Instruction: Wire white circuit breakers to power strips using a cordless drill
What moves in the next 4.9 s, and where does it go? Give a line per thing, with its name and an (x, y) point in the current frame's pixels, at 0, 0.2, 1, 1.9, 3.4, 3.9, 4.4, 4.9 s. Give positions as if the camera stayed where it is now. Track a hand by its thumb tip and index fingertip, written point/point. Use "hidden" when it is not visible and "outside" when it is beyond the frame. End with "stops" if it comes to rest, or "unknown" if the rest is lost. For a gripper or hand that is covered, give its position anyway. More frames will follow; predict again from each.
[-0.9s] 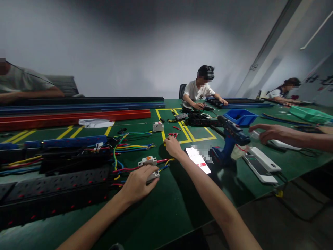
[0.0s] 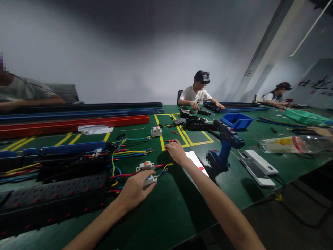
blue cordless drill: (225, 147) (225, 147) (225, 147) (225, 147) (233, 156) (233, 196) (208, 197) (199, 187)
short red wire with ring terminal: (171, 141) (170, 144) (161, 178) (165, 180) stops
right hand: (168, 147)/(165, 148) (171, 145)/(166, 142) (160, 182)/(158, 178) (174, 181)/(169, 173) (226, 153)/(226, 154) (227, 203)/(218, 194) (210, 215)/(199, 205) (204, 200)/(194, 196)

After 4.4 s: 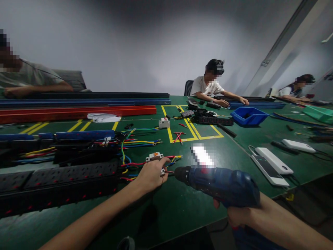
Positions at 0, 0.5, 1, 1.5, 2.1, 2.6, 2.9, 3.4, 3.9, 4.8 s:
blue cordless drill: (234, 198) (225, 187) (194, 140) (184, 133) (185, 133) (185, 133) stops
left hand: (165, 172)/(170, 161) (165, 172)/(170, 162) (165, 172)/(165, 169) (166, 173)/(169, 165) (166, 173)/(168, 166) unknown
right hand: (232, 215)/(217, 203) (226, 199)/(213, 194) (209, 151)/(200, 154) (192, 141)/(191, 139) (194, 137)/(196, 140) (197, 144)/(198, 142) (197, 144)/(198, 142) (197, 143)/(199, 142) (197, 146)/(200, 142) (197, 146)/(200, 143)

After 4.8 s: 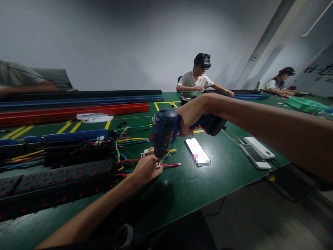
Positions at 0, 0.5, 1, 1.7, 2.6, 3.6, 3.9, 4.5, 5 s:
blue cordless drill: (178, 126) (178, 125) (178, 126) (178, 126) hidden (237, 136) (236, 136) stops
left hand: (161, 166)/(161, 164) (161, 166)/(161, 164) (160, 166)/(160, 166) (160, 166)/(160, 165) (161, 166)/(165, 157) (163, 165)/(166, 162) (166, 167)/(166, 157) (133, 171)/(135, 161) (53, 195)/(40, 178)

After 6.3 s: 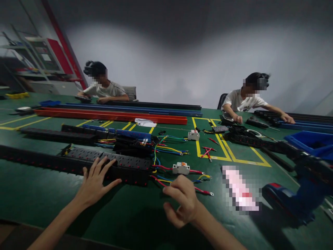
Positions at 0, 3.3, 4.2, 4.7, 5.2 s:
blue power strip with wires: (120, 133) hidden (84, 103) (76, 136) (63, 188)
right hand: (171, 203)/(167, 192) (155, 225)/(154, 218) (158, 209)/(157, 209) (175, 174)/(150, 197) (178, 229)/(157, 210)

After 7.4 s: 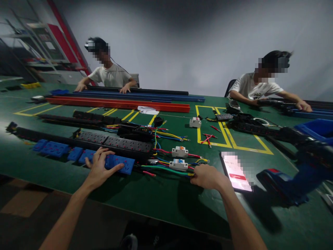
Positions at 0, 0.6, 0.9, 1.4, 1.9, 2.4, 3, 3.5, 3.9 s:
white circuit breaker: (195, 123) (195, 123) (195, 123) (194, 123) (195, 124) (206, 130) (161, 179) stops
left hand: (121, 162)/(115, 153) (137, 189)/(137, 174) (145, 191)/(148, 173) (145, 191)/(148, 172) (145, 190)/(148, 173) (145, 184)/(149, 172) (147, 176)/(152, 173) (147, 177)/(152, 173) (147, 177)/(152, 175)
right hand: (193, 180)/(197, 179) (203, 145)/(205, 145) (198, 129)/(198, 118) (195, 127)/(197, 119) (194, 127)/(197, 123) (210, 133)/(211, 128) (165, 182)/(163, 177) (164, 180)/(162, 176) (162, 182)/(158, 175)

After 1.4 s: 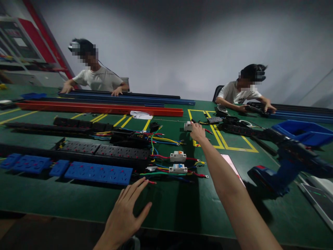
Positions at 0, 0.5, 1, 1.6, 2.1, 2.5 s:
white circuit breaker: (189, 127) (190, 128) (203, 134) (162, 186) stops
left hand: (147, 201)/(148, 180) (147, 200)/(149, 182) (146, 193)/(150, 180) (147, 185)/(152, 181) stops
right hand: (190, 131)/(192, 123) (189, 131)/(192, 127) (208, 137)/(208, 132) (168, 189)/(166, 184) (167, 187)/(164, 183) (163, 190)/(159, 182)

